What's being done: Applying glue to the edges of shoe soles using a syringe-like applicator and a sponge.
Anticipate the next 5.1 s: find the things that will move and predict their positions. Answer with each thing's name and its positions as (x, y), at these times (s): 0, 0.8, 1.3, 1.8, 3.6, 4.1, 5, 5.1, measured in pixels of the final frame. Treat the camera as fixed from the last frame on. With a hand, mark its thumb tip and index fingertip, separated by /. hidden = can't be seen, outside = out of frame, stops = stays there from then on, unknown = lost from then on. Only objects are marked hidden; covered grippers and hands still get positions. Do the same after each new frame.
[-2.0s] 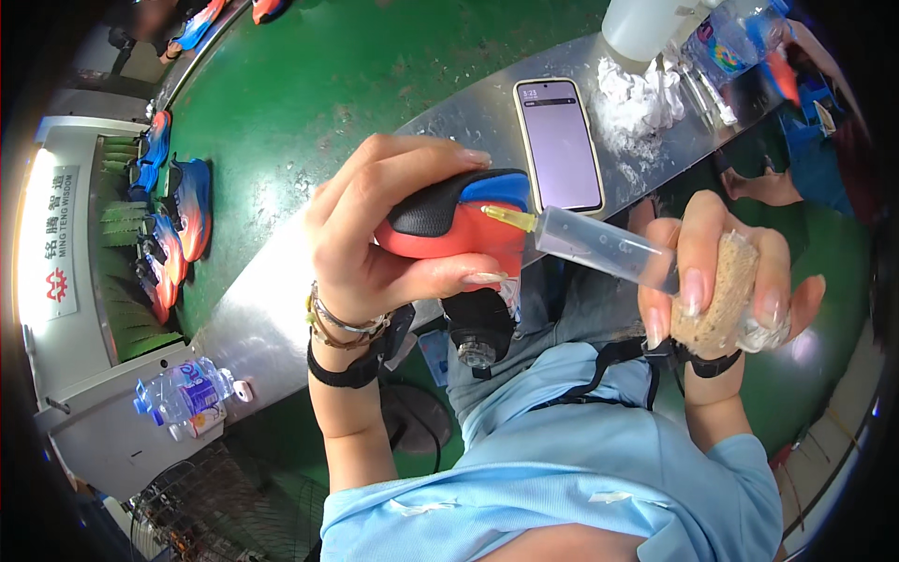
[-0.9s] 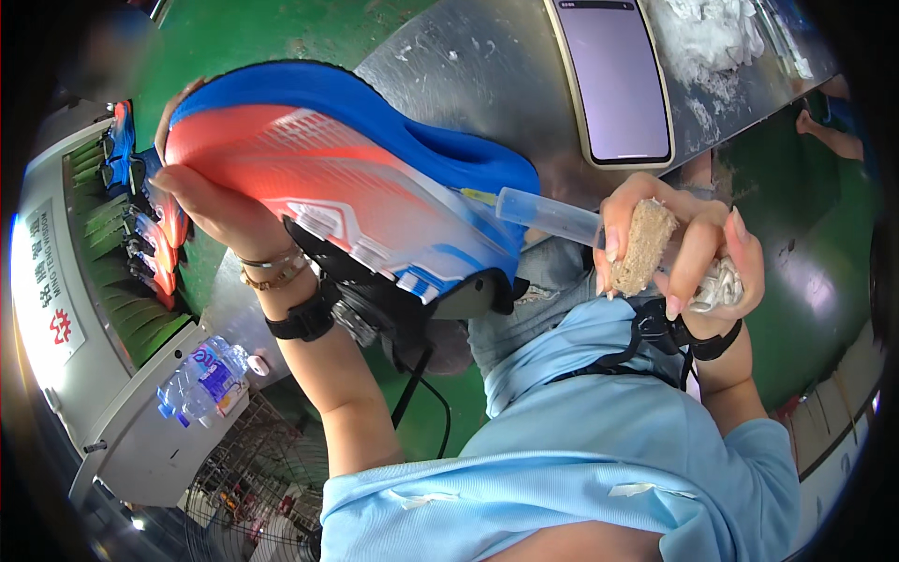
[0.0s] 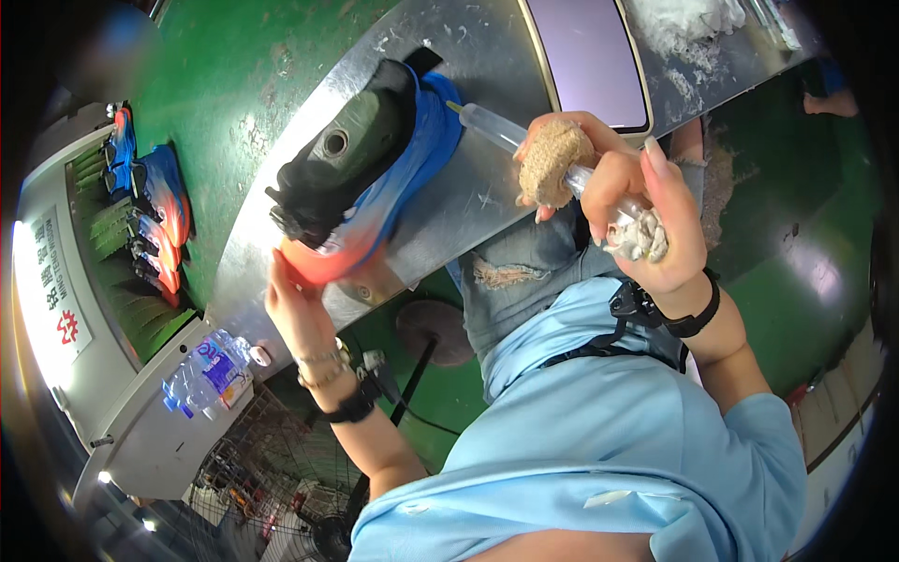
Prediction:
coral and blue sneaker: (365, 166) (428, 198) (466, 141) (475, 117) (188, 113) hidden hidden hidden
coral and blue sneaker: hidden hidden hidden hidden hidden hidden (388, 143) (405, 232)
clear glue syringe with yellow tip: (534, 152) (602, 236) (716, 256) (720, 227) (799, 141) (761, 102) (777, 146) (767, 132)
tan sponge block: (553, 162) (633, 252) (763, 322) (745, 287) (804, 189) (770, 133) (774, 127) (761, 116)
left hand: (269, 255)/(293, 245) (475, 304)/(495, 242) (547, 184)/(571, 118) (567, 113)/(580, 67) (186, 137)/(208, 110) (205, 102)/(224, 84) (384, 177)/(393, 150) (400, 279)/(405, 254)
right hand: (657, 144)/(589, 233) (766, 229)/(680, 323) (859, 366)/(755, 411) (835, 393)/(719, 383) (839, 279)/(779, 245) (800, 181)/(756, 180) (794, 177)/(750, 181) (779, 162)/(739, 169)

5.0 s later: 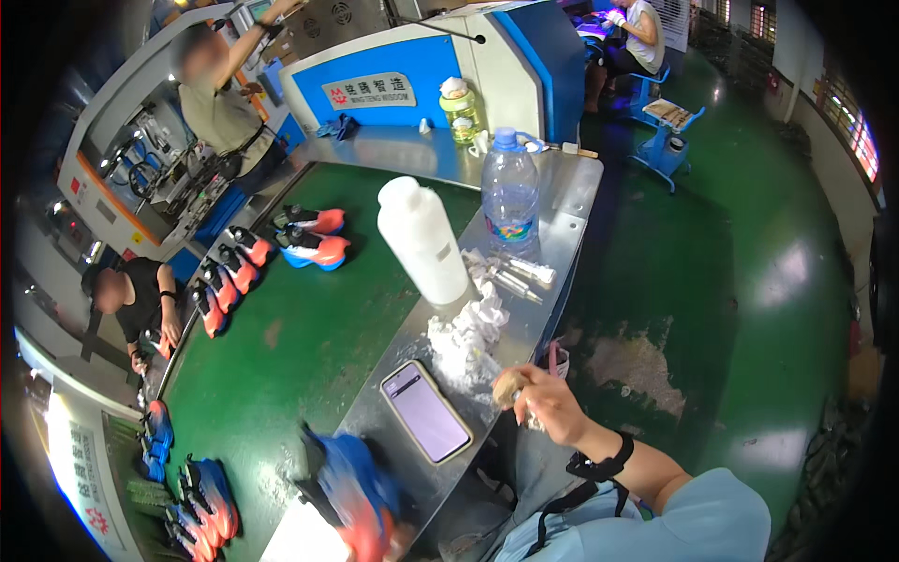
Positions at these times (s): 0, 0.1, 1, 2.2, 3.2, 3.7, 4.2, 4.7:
coral and blue sneaker: (351, 492) (376, 536) (361, 521) (347, 510) (368, 503) (406, 517) (411, 511) (414, 482)
clear glue syringe with yellow tip: (517, 392) (511, 389) (438, 500) (424, 509) (427, 487) (441, 497) (475, 512) (514, 478)
tan sponge block: (507, 386) (501, 386) (485, 506) (447, 512) (437, 491) (452, 497) (502, 515) (542, 495)
left hand: (352, 508)/(356, 495) (380, 559)/(382, 548) (386, 515)/(339, 482) (282, 492)/(267, 478) (301, 527)/(299, 533) outside/(429, 552) (442, 543)/(459, 500) (448, 484)/(458, 439)
right hand: (530, 399)/(522, 421) (522, 399)/(516, 419) (508, 492)/(524, 538) (462, 494)/(485, 526) (462, 473)/(467, 507) (481, 486)/(464, 495) (506, 504)/(530, 540) (554, 497)/(570, 530)

